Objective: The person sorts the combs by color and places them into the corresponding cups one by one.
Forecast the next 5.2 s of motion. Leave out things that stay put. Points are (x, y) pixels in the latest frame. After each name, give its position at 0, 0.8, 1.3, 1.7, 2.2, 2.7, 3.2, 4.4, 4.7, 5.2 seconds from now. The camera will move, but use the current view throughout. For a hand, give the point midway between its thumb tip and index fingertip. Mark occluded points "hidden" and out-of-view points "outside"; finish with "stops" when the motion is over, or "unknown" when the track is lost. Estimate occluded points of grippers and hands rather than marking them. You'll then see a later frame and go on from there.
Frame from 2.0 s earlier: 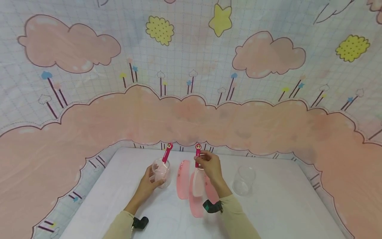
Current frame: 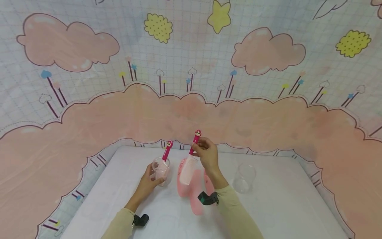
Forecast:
pale pink comb with magenta handle: (192, 157) (181, 151) (175, 148) (169, 150) (167, 155) (164, 160) stops
right hand: (189, 142) (180, 137) (176, 136) (171, 137) (167, 141) (163, 146) (162, 149) (166, 149) (171, 148) (183, 150)

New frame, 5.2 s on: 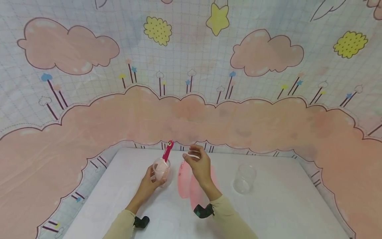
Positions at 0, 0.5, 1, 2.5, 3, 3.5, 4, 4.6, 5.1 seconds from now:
left hand: (157, 171) (157, 171) (157, 171) (157, 171) (157, 171) (157, 171) (155, 173) (146, 174) (166, 181)
right hand: (183, 151) (201, 153) (219, 153) (245, 169) (242, 173) stops

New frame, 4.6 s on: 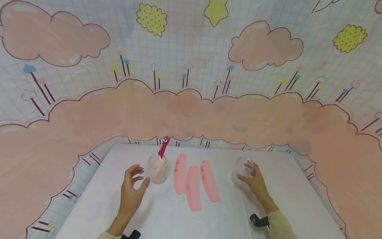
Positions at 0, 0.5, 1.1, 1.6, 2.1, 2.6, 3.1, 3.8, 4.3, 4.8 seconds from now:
left hand: (141, 171) (162, 179) (178, 178) (186, 175) (192, 172) (199, 172) (204, 172) (208, 176) stops

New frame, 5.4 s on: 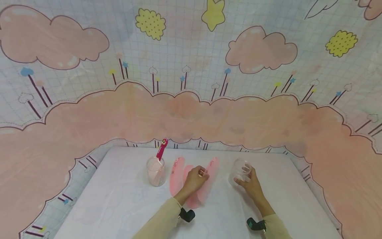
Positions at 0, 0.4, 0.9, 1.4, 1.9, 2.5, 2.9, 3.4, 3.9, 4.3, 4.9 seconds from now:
pink comb with flower print: (208, 181) (209, 174) (209, 166) (213, 159) (222, 152) (231, 144) (234, 144) (238, 151) (240, 154) (240, 156) (240, 161)
left hand: (204, 174) (203, 170) (203, 165) (207, 160) (215, 153) (224, 146) (228, 148) (231, 153) (234, 155) (234, 156) (234, 159)

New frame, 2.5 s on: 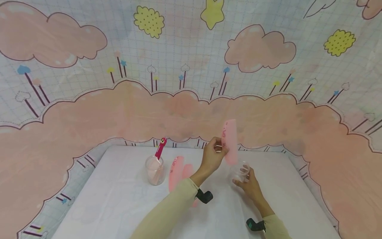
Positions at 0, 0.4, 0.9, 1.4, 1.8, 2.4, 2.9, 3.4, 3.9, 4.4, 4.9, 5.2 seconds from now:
pink comb with flower print: (230, 143) (233, 143) (237, 150) (238, 153) (238, 155) (238, 160) (241, 166) stops
left hand: (223, 145) (227, 147) (230, 151) (232, 153) (232, 155) (233, 158) (234, 161) (234, 160) (230, 159) (221, 159) (205, 161) (197, 161)

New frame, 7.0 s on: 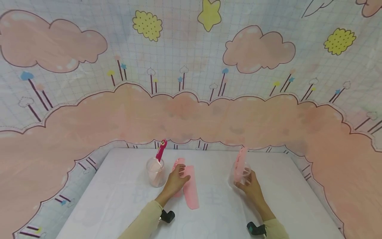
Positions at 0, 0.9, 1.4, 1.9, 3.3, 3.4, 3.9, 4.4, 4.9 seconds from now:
plain pink comb: (190, 188) (192, 193) (197, 189) (200, 192) (205, 184) (206, 183) (214, 179) (221, 169) (228, 160)
left hand: (184, 171) (191, 174) (194, 175) (195, 176) (195, 167) (195, 166) (197, 159) (204, 149) (209, 144)

